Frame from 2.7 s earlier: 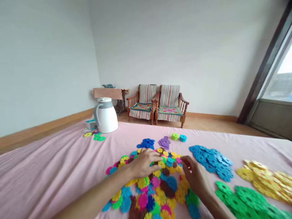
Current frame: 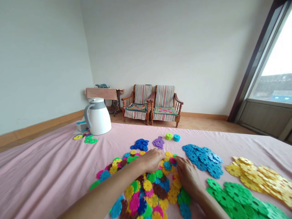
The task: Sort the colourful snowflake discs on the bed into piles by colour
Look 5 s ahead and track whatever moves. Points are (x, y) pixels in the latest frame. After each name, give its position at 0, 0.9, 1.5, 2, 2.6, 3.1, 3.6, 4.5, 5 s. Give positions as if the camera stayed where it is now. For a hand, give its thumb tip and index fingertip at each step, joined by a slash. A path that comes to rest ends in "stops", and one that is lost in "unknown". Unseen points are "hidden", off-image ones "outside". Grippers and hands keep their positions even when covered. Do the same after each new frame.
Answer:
heap of mixed-colour discs: (147, 186) (147, 186) (147, 186) (147, 186) (148, 189) (144, 176) stops
left hand: (161, 163)/(167, 164) (137, 155)/(143, 156) (136, 163)/(146, 167) unknown
right hand: (179, 165)/(172, 160) (174, 165)/(167, 165) (175, 166)/(169, 165) (195, 205)/(181, 180) (188, 205)/(172, 173) (183, 178)/(175, 169) (179, 174)/(174, 168) (178, 174)/(173, 169) unknown

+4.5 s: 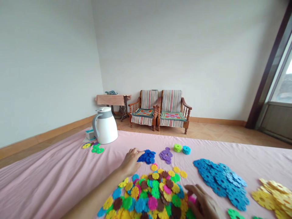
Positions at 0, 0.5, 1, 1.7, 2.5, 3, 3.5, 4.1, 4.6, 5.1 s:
pile of dark blue discs: (147, 157) (150, 156) (153, 151) (148, 154) stops
large yellow snowflake disc: hidden hidden hidden hidden (153, 190) (234, 191) hidden hidden hidden hidden
pink snowflake disc: hidden hidden hidden hidden hidden hidden hidden (153, 204) (146, 186) (131, 159)
left hand: (141, 163)/(146, 154) (153, 163)/(153, 150) (155, 153)/(156, 147) (121, 188)/(127, 182) (150, 191)/(152, 190) (136, 173)/(137, 173) (135, 181)/(138, 182) (151, 218)/(158, 199) (145, 185)/(148, 189) (131, 159)/(131, 158)

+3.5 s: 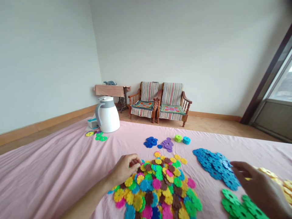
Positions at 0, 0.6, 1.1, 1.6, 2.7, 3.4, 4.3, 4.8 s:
pink snowflake disc: hidden (157, 184) (151, 170) (135, 147) stops
pink snowflake disc: (120, 168) (120, 168) (120, 168) (120, 168) (120, 168) (121, 166) (132, 148) (132, 148)
left hand: (140, 165)/(142, 166) (156, 195)/(162, 181) (150, 169)/(152, 172) (134, 147)/(134, 146) (136, 146)/(136, 148) (118, 171)/(121, 165) (119, 168)/(121, 164) (118, 169)/(119, 165)
right hand: (222, 170)/(221, 168) (174, 177)/(166, 170) (179, 174)/(174, 174) (183, 174)/(180, 171) (178, 178)/(176, 168) (180, 178)/(178, 169) (180, 177)/(177, 171) (181, 178)/(176, 172)

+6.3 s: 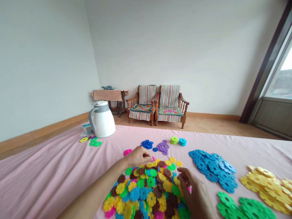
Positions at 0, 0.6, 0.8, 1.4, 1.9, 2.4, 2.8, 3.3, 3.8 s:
pink snowflake disc: (153, 159) (149, 158) (135, 148) (126, 154) (126, 154) (126, 154) hidden hidden hidden
pink snowflake disc: hidden hidden hidden hidden (168, 164) (155, 157) (145, 153) (129, 149) (129, 149)
left hand: (151, 160)/(151, 163) (147, 156)/(149, 155) (134, 147)/(136, 147) (158, 163)/(161, 164) (164, 164)/(168, 167) (165, 170)/(171, 173) (143, 153)/(145, 152) (147, 156)/(150, 155) (155, 168)/(152, 170)

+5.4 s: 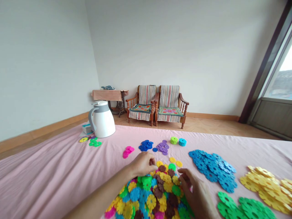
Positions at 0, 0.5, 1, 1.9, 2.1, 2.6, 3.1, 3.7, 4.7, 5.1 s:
pink snowflake disc: hidden hidden (154, 171) (137, 149) (130, 148) (130, 148) hidden hidden hidden hidden
pink snowflake disc: hidden hidden (166, 173) (166, 173) (166, 173) (166, 173) (167, 166) (165, 161) (167, 162) (132, 148)
pink snowflake disc: hidden hidden hidden hidden hidden (186, 186) (186, 186) (188, 184) (171, 166) (130, 151)
left hand: (156, 168)/(154, 167) (162, 177)/(162, 171) (151, 170)/(155, 168) (136, 149)/(138, 149) (132, 148)/(135, 145) (164, 176)/(171, 175) (168, 169)/(168, 169) (162, 158)/(164, 162) (168, 163)/(166, 162) (130, 145)/(130, 144)
right hand: (181, 177)/(177, 174) (181, 177)/(177, 174) (181, 177)/(177, 174) (181, 178)/(177, 175) (182, 177)/(177, 174) (187, 174)/(183, 171) (191, 180)/(186, 176) (191, 185)/(187, 186) (182, 174)/(182, 178) (189, 175)/(186, 177)

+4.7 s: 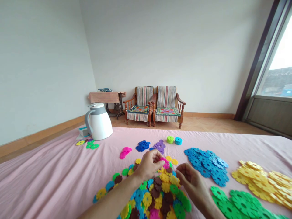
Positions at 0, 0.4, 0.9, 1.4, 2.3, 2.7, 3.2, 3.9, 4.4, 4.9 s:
pink snowflake disc: (163, 161) (129, 150) hidden hidden hidden hidden hidden hidden hidden hidden
pink snowflake disc: (166, 164) (127, 152) hidden hidden hidden hidden hidden hidden hidden hidden
pink snowflake disc: hidden hidden (176, 184) (176, 186) (169, 180) (134, 147) (125, 148) hidden hidden hidden
pink snowflake disc: hidden hidden hidden hidden hidden hidden (156, 216) (155, 215) (127, 147) (125, 150)
left hand: (163, 162)/(162, 161) (127, 146)/(127, 145) (155, 164)/(159, 166) (159, 176)/(165, 179) (168, 179)/(169, 180) (134, 147)/(133, 150) (143, 163)/(145, 163) outside (128, 148)/(128, 148) (126, 189)/(133, 182)
right hand: (176, 171)/(177, 175) (183, 173)/(181, 175) (183, 182)/(174, 179) (181, 188)/(177, 188) (173, 180)/(173, 183) (176, 177)/(174, 178) (178, 177)/(175, 177) stops

